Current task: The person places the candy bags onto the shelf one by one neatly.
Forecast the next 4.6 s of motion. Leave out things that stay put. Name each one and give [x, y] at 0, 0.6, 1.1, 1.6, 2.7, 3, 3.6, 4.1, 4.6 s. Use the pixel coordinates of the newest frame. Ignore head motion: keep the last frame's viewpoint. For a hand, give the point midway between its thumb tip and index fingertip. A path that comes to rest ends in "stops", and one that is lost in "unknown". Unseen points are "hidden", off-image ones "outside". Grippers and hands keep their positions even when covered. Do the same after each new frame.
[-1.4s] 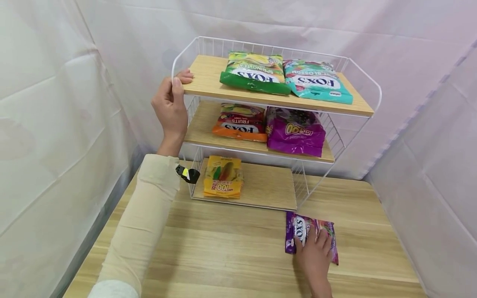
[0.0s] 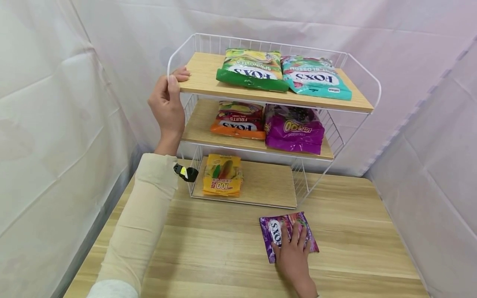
purple Fox's Berries candy bag: [288, 237] [289, 236] [288, 236] [281, 239] [270, 238] stops
right hand: [280, 237] [288, 230] [287, 230] [278, 235] [267, 236] [267, 234] [267, 234] [284, 229] [279, 234]

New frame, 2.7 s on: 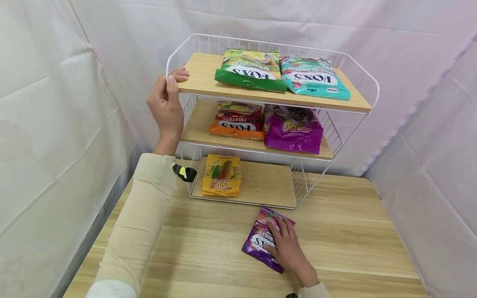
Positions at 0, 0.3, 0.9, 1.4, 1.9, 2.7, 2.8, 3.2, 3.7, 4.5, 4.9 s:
purple Fox's Berries candy bag: [269, 238] [268, 238] [269, 236] [268, 237] [268, 235] [267, 234] [266, 234] [266, 234] [265, 232] [263, 219] [263, 216]
right hand: [267, 236] [266, 234] [266, 234] [283, 229] [279, 234] [278, 232] [279, 232] [280, 233] [279, 231] [277, 219] [276, 215]

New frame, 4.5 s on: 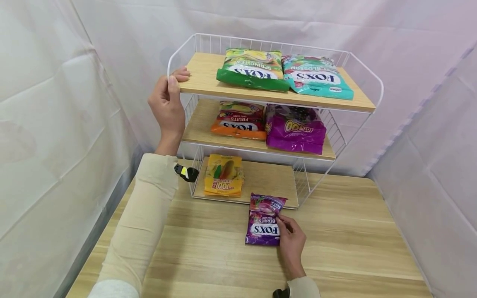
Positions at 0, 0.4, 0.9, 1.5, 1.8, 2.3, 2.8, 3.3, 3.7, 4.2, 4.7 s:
purple Fox's Berries candy bag: [265, 219] [265, 216] [266, 215] [266, 209] [267, 207] stops
right hand: [279, 219] [278, 215] [279, 213] [280, 208] [281, 205] [282, 202] [282, 200] [281, 204] [274, 216] [262, 223] [263, 216]

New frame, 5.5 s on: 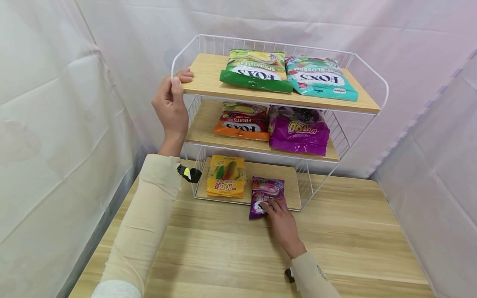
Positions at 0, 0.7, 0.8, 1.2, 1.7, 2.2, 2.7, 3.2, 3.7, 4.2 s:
purple Fox's Berries candy bag: [268, 198] [269, 198] [269, 198] [268, 194] [269, 191] [269, 190] [269, 187] stops
right hand: [267, 209] [257, 221] [257, 220] [258, 216] [259, 211] [261, 213] [262, 210] [262, 208] [261, 206] [260, 210]

